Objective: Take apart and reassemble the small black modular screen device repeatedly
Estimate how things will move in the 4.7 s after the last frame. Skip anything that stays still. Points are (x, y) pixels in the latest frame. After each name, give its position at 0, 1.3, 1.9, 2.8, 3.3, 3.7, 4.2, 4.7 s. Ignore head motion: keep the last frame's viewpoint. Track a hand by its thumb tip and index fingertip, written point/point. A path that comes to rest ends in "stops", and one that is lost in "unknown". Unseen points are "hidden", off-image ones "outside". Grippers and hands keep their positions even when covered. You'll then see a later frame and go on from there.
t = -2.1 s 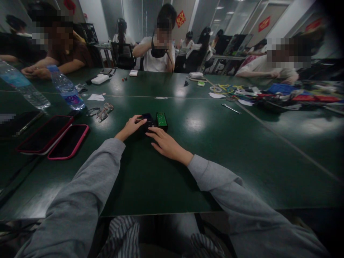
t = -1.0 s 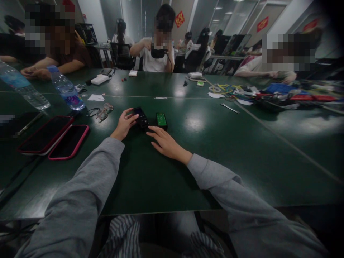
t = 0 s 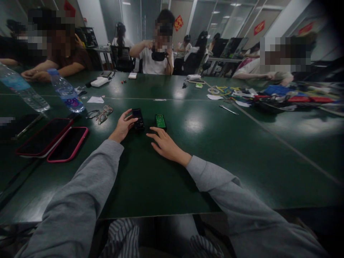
black screen module: (138, 120) (142, 122) (140, 122) (142, 119) (139, 118) (145, 122) (147, 125) (148, 124)
black base with green circuit board: (160, 123) (160, 122) (160, 122) (160, 123) (166, 122) stops
left hand: (138, 119)/(132, 109) (142, 119)/(139, 114) (144, 129)/(142, 114) (143, 128)/(141, 113) (141, 124)/(138, 114) (141, 118)/(139, 115) (145, 125)/(143, 121) unknown
right hand: (153, 143)/(146, 135) (161, 134)/(156, 124) (160, 132)/(159, 123) (157, 133)/(160, 125) (170, 128)/(169, 121) (171, 127)/(169, 120) (151, 143)/(148, 132) (151, 141)/(152, 128)

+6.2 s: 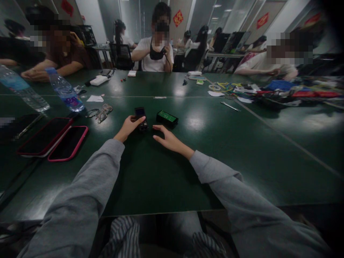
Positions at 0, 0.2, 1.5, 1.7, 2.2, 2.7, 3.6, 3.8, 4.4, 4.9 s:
black screen module: (141, 120) (141, 120) (150, 121) (150, 121) (150, 122) stops
left hand: (144, 117)/(139, 118) (144, 118)/(139, 118) (150, 122)/(147, 118) (150, 123)/(147, 118) (149, 124)/(147, 118) stops
right hand: (154, 137)/(152, 126) (154, 137)/(152, 127) (152, 123)/(154, 116) (152, 123)/(154, 117) (152, 123)/(154, 116) (152, 124)/(154, 117) (151, 126)/(154, 119) stops

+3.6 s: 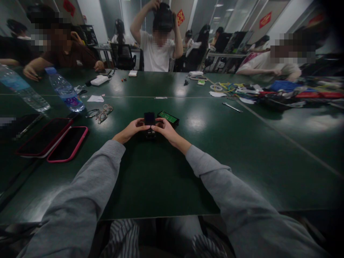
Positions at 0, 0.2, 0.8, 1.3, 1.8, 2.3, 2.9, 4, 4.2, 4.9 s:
left hand: (150, 127)/(149, 120) (149, 124)/(149, 121) (148, 126)/(149, 121) (148, 125)/(149, 120) (149, 125)/(149, 120) (150, 124)/(149, 121) (152, 124)/(149, 121) (149, 119)/(145, 121) (149, 119)/(145, 121) (147, 118)/(143, 126)

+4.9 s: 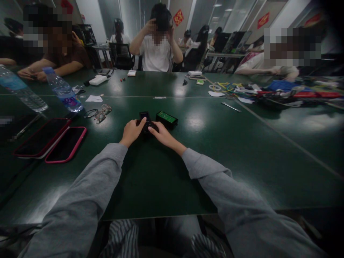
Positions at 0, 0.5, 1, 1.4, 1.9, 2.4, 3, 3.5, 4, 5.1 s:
black screen module: (147, 123) (147, 123) (147, 124) (147, 124) (147, 124) (146, 124) (142, 123) (140, 121) (136, 119) (136, 119)
black base with green circuit board: (167, 119) (167, 119) (167, 119) (167, 119) (167, 119) (167, 119) (164, 119) (159, 120) (158, 125) (154, 125)
left hand: (146, 118)/(143, 126) (143, 118)/(140, 127) (141, 118)/(138, 122) (147, 121)/(146, 116) (152, 126)/(152, 119) (148, 123)/(151, 118) (145, 121)/(147, 117) (144, 122)/(148, 117) (153, 127)/(155, 120) (152, 129)/(153, 121)
right hand: (148, 127)/(149, 123) (146, 131)/(148, 123) (145, 132)/(148, 123) (146, 130)/(148, 123) (149, 129)/(147, 121) (149, 129)/(146, 122) (164, 123)/(165, 115) (162, 125)/(160, 117) (156, 129)/(153, 123) (158, 123)/(158, 119)

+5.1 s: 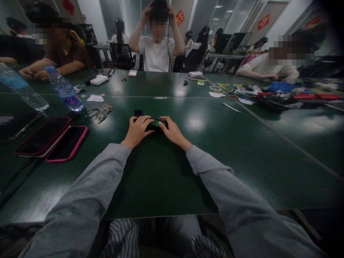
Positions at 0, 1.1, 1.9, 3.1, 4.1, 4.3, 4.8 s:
left hand: (153, 129)/(154, 120) (153, 130)/(153, 118) (153, 129)/(152, 119) (153, 125)/(152, 121) (146, 121)/(146, 117) (146, 121)/(147, 117) (152, 123)/(151, 115)
right hand: (159, 123)/(159, 118) (156, 131)/(156, 119) (156, 131)/(156, 119) (162, 126)/(164, 115) (153, 132)/(149, 123) (153, 132)/(149, 124) (155, 130)/(151, 122)

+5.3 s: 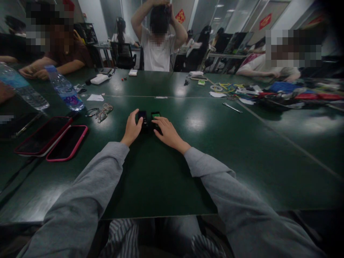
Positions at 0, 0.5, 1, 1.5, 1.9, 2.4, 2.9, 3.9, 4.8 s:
black base with green circuit board: (156, 120) (156, 120) (156, 120) (156, 120) (156, 120) (156, 120) (157, 120) (158, 120) (165, 119)
right hand: (155, 130)/(151, 122) (155, 130)/(151, 120) (156, 130)/(150, 119) (156, 130)/(150, 121) (156, 130)/(149, 121) (156, 130)/(149, 121) (156, 130)/(149, 121) (158, 128)/(161, 116) (164, 126)/(169, 115)

